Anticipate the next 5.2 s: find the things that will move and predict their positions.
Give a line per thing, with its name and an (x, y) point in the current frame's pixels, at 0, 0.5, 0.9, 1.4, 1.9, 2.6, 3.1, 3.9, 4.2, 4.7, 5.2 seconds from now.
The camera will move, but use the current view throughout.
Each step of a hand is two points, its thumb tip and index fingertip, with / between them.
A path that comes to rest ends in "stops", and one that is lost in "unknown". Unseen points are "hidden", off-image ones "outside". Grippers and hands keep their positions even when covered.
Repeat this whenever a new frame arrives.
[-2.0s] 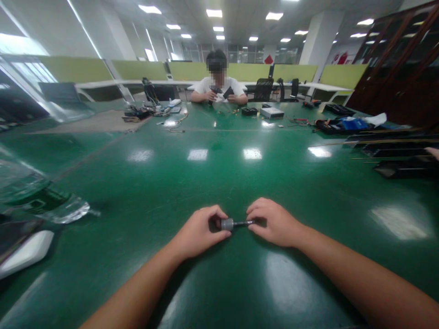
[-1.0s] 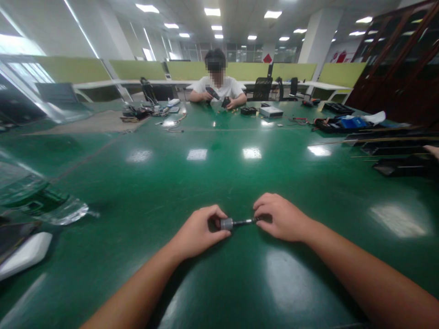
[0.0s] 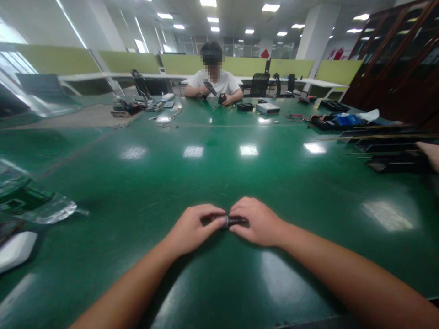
left hand: (226, 219)/(229, 217) (228, 229)/(229, 223) (229, 231)/(229, 224) (228, 232)/(228, 224) (227, 231)/(227, 222) (227, 231)/(227, 222) stops
right hand: (232, 230)/(231, 222) (236, 233)/(233, 226) (237, 230)/(233, 226) (237, 229)/(233, 226) (237, 230)/(233, 226) (238, 228)/(235, 225) (239, 227)/(237, 224) (243, 224)/(241, 222) (244, 223)/(242, 222) (246, 223)/(243, 221) (249, 223)/(246, 221)

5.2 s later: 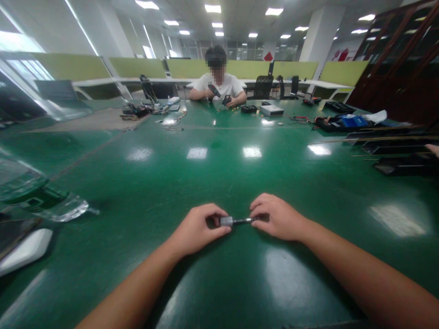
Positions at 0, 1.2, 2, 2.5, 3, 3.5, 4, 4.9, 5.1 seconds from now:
right hand: (253, 224)/(250, 222) (243, 230)/(239, 223) (241, 227)/(237, 224) (241, 228)/(237, 226) (242, 228)/(238, 225) (243, 228)/(240, 226) (246, 226)/(242, 224) (249, 224)/(245, 222) (250, 223)/(247, 222)

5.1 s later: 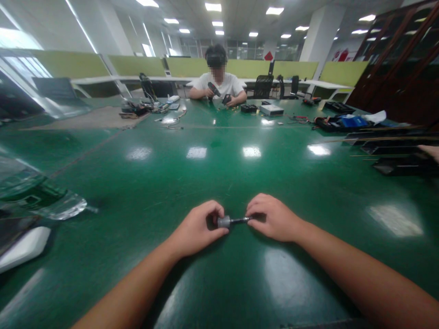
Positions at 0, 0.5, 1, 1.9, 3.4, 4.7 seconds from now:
right hand: (250, 223)/(246, 221) (252, 221)/(249, 220) (255, 221)/(251, 220) (238, 223)/(235, 222) (238, 226)/(236, 223) (239, 227)/(237, 224)

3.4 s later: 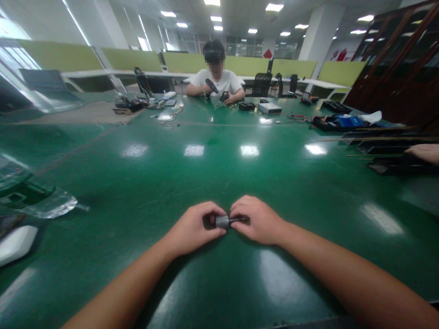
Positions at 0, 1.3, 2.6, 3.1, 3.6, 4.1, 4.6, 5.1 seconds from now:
right hand: (233, 225)/(231, 221) (235, 226)/(232, 223) (238, 226)/(235, 224) (240, 225)/(237, 222) (242, 225)/(238, 223) (244, 224)/(240, 222) stops

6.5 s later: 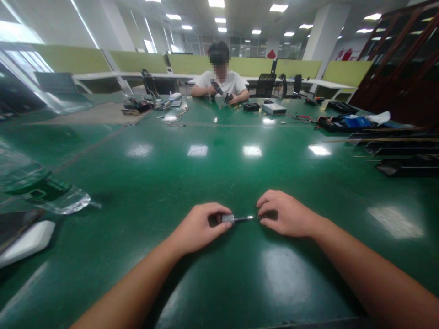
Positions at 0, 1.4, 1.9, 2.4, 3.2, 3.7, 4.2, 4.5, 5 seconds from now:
right hand: (262, 222)/(259, 221) (240, 227)/(237, 220) (242, 225)/(238, 221) (243, 226)/(239, 223) (244, 225)/(239, 224) (246, 226)/(240, 224) (245, 226)/(242, 224) (247, 226)/(244, 224) (249, 225)/(246, 224)

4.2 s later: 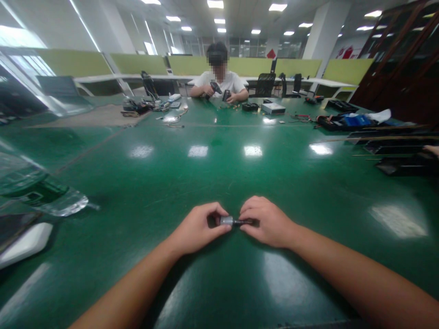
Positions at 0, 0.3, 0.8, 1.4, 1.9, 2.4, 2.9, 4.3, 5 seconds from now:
right hand: (242, 227)/(239, 225) (244, 227)/(241, 225) (246, 226)/(243, 225) (249, 226)/(245, 225) (250, 225)/(246, 224) (257, 218)/(254, 218) (251, 217)/(243, 218) (239, 225)/(236, 223) (241, 227)/(238, 224)

